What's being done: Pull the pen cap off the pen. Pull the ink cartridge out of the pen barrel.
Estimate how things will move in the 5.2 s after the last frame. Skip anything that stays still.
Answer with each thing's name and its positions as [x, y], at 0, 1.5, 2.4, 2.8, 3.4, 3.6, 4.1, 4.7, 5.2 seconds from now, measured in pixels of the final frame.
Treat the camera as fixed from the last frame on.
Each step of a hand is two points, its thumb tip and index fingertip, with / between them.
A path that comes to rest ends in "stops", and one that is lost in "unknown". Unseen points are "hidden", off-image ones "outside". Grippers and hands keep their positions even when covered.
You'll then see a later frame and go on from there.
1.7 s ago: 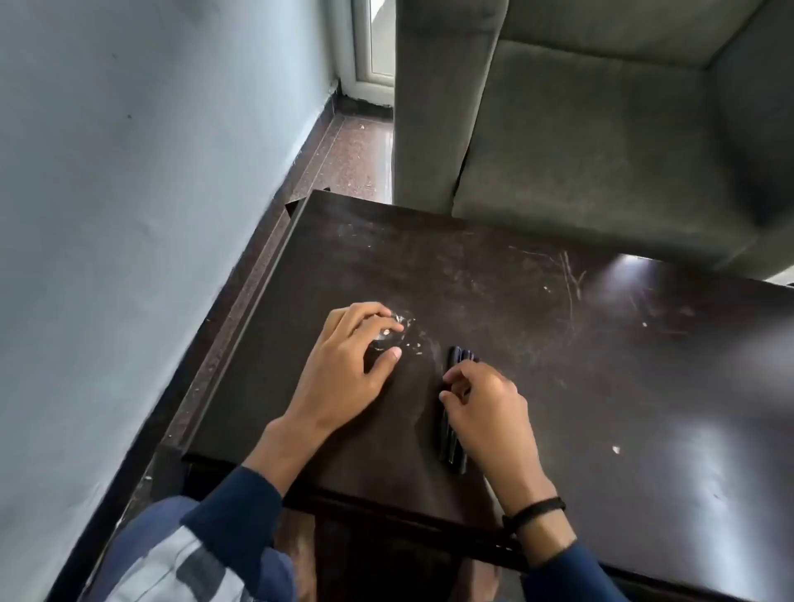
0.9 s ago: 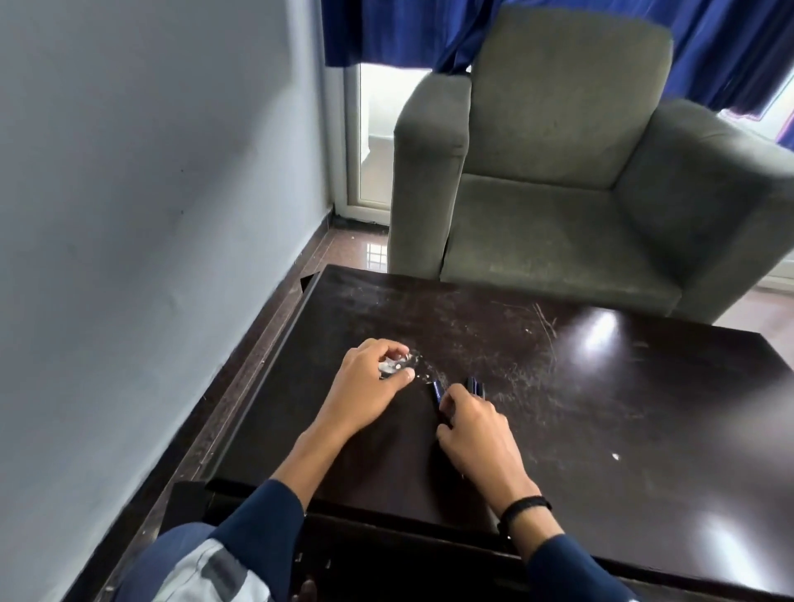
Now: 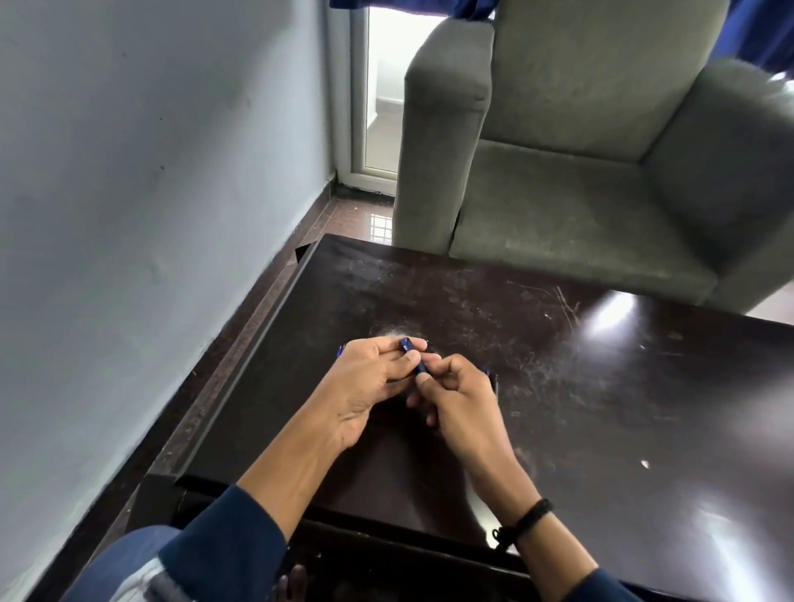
black pen barrel: hidden hidden [461, 413] [438, 412] [415, 389] [419, 367] [393, 334] stops
black and blue pen cap: [411, 353] [414, 347] [385, 348] [399, 390] [391, 399] stops
pen grip section with blue tip: hidden hidden [446, 356] [454, 354] [475, 351] [482, 350] [433, 364] hidden hidden
left hand: [416, 358]/[427, 347] [417, 350]/[432, 342] [397, 348]/[394, 328] [404, 397]/[406, 371] [427, 374]/[421, 371] [425, 365]/[425, 362] [401, 331]/[415, 331] [409, 334]/[417, 338] [405, 336]/[413, 340]
right hand: [421, 375]/[418, 374] [420, 362]/[440, 393] [437, 367]/[438, 384] [442, 366]/[439, 380] [465, 351]/[466, 356] [466, 351]/[467, 350] [427, 370]/[427, 364] [434, 367]/[432, 378] [429, 367]/[428, 377]

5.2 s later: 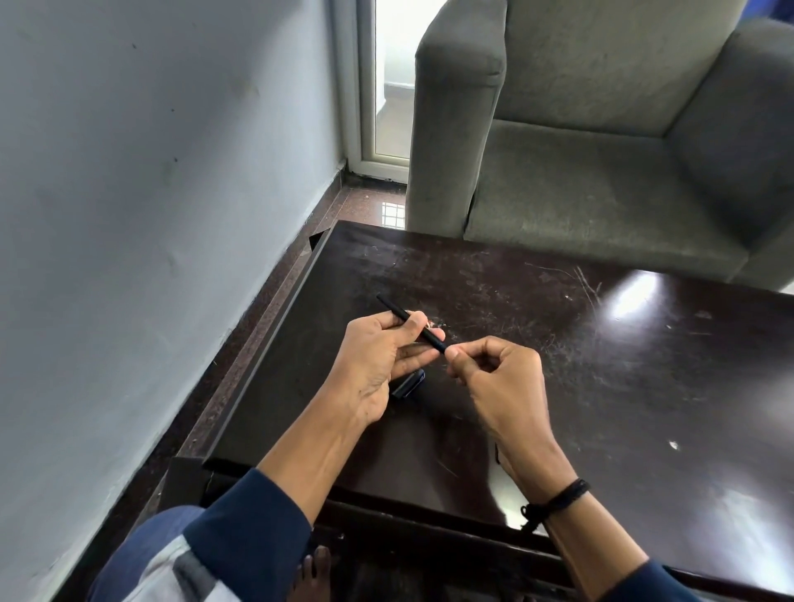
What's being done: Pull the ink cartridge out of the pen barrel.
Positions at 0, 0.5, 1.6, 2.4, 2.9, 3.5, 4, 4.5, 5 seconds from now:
right hand: [448, 349]/[447, 360] [451, 350]/[453, 355] [447, 356]/[456, 356] [449, 350]/[452, 356] [445, 352]/[450, 354] [449, 338]/[450, 348] [458, 333]/[451, 352] [453, 340]/[451, 353] [449, 345]/[454, 351]

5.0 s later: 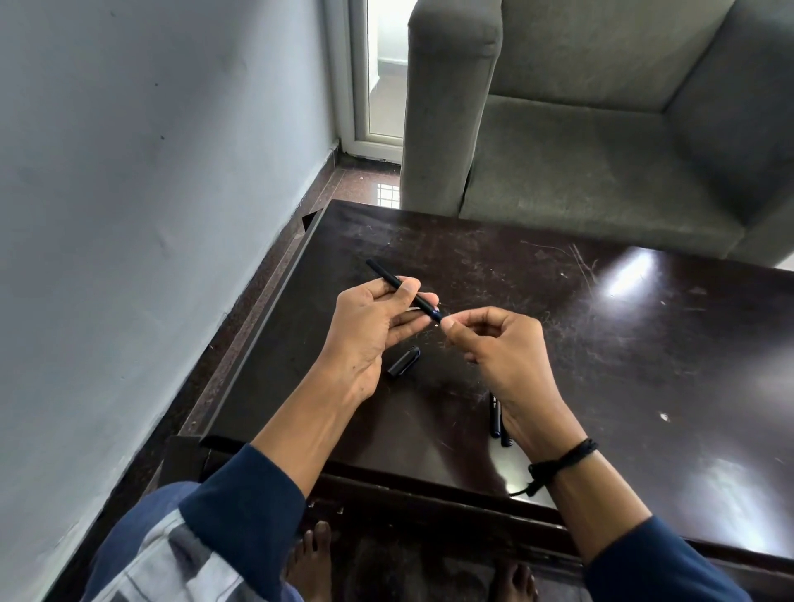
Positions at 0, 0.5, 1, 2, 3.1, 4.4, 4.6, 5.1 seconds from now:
black pen barrel: [402, 287] [404, 287] [406, 280] [406, 280] [407, 282] [372, 269] [361, 267] [362, 267]
pen grip section with blue tip: hidden hidden hidden [446, 310] [448, 315] [468, 312] [488, 307] [445, 362]
blue ink cartridge: hidden hidden hidden hidden hidden [436, 299] [426, 287] [426, 285]
left hand: [413, 284]/[422, 286] [413, 284]/[423, 286] [414, 286]/[430, 280] [423, 302]/[429, 279] [423, 306]/[431, 283] [399, 285]/[398, 266] [391, 278]/[387, 261] [391, 278]/[387, 260]
right hand: [443, 321]/[448, 327] [438, 323]/[448, 323] [449, 304]/[449, 316] [453, 310]/[449, 316] [446, 319]/[454, 312] [473, 318]/[473, 308] [496, 309]/[503, 303] [449, 356]/[448, 352]

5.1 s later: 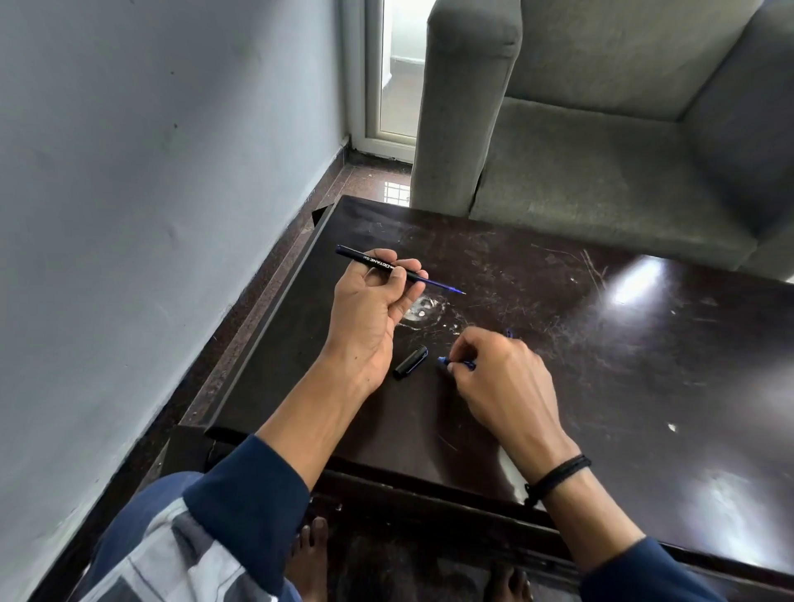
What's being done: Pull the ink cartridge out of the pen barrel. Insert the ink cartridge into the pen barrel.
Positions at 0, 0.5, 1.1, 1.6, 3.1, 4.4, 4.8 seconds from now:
black pen barrel: [375, 263] [382, 265] [401, 275] [396, 276] [380, 263] [354, 251] [356, 252]
blue ink cartridge: [438, 284] [445, 289] [465, 301] [486, 297] [527, 391] [520, 390] [520, 390]
blue ink cartridge: hidden hidden hidden hidden hidden [370, 357] [394, 343]
left hand: [403, 275]/[400, 257] [410, 277]/[407, 262] [429, 287]/[426, 270] [426, 288]/[422, 269] [401, 281]/[408, 261] [374, 264]/[370, 238] [376, 265]/[373, 240]
right hand: [458, 356]/[456, 353] [443, 370]/[446, 362] [466, 319]/[469, 303] [507, 302]/[504, 296] [533, 358]/[540, 364] [371, 394]/[358, 377] [388, 407]/[370, 407]

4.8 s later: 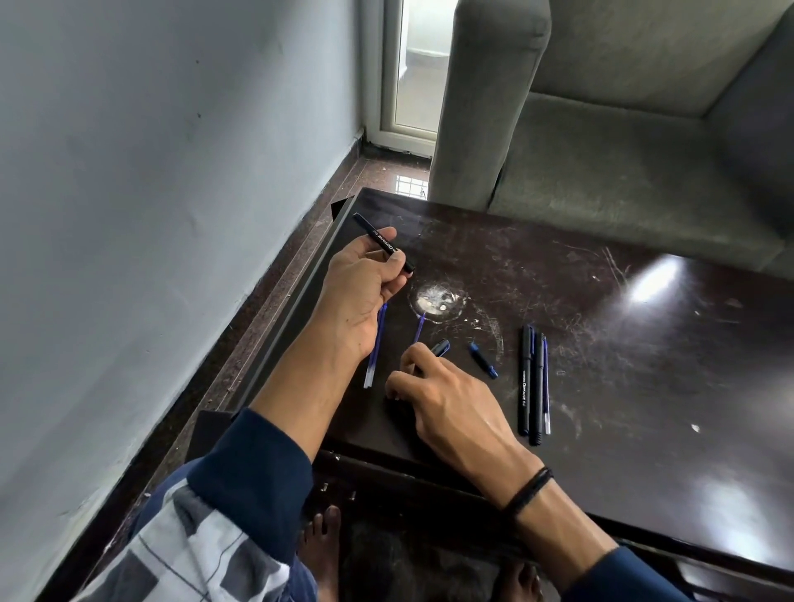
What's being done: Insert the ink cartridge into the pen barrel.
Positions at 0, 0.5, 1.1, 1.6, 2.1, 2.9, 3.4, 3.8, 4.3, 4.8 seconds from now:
black pen barrel: [383, 243] [395, 245] [433, 268] [442, 269] [430, 261] [417, 260] [431, 270] [436, 274] [419, 266] [416, 263]
pen grip section with blue tip: [483, 360] [483, 360] [483, 360] [483, 360] [483, 360] [483, 360] [483, 360] [483, 360] [483, 360] [484, 335]
blue ink cartridge: [418, 335] [450, 302] [463, 311] [467, 312] [456, 307] [454, 311] [460, 316] [466, 316] [459, 315] [456, 311]
left hand: [403, 257]/[401, 232] [415, 263]/[413, 239] [448, 291]/[450, 270] [459, 301]/[461, 283] [444, 292]/[446, 273] [436, 288]/[439, 270] [448, 300]/[452, 286] [455, 304]/[457, 291] [441, 297]/[444, 282] [436, 293]/[439, 277]
right hand: [411, 399]/[394, 398] [444, 333]/[432, 324] [463, 316]/[466, 309] [461, 319]/[474, 316] [452, 312]/[470, 327] [455, 325]/[466, 321] [457, 328]/[467, 323] [466, 325]/[472, 320] [486, 343]/[495, 331] [484, 350]/[476, 329]

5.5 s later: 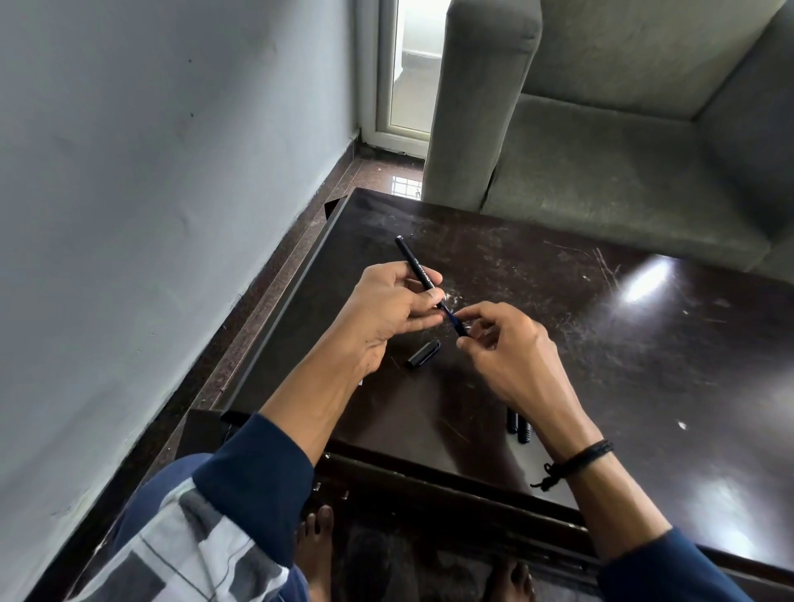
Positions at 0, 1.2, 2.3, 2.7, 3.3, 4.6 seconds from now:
right hand: [461, 339]/[452, 320] [464, 324]/[457, 306] [463, 324]/[461, 311] [455, 322]/[464, 307] [462, 321]/[469, 318] [453, 322]/[464, 313]

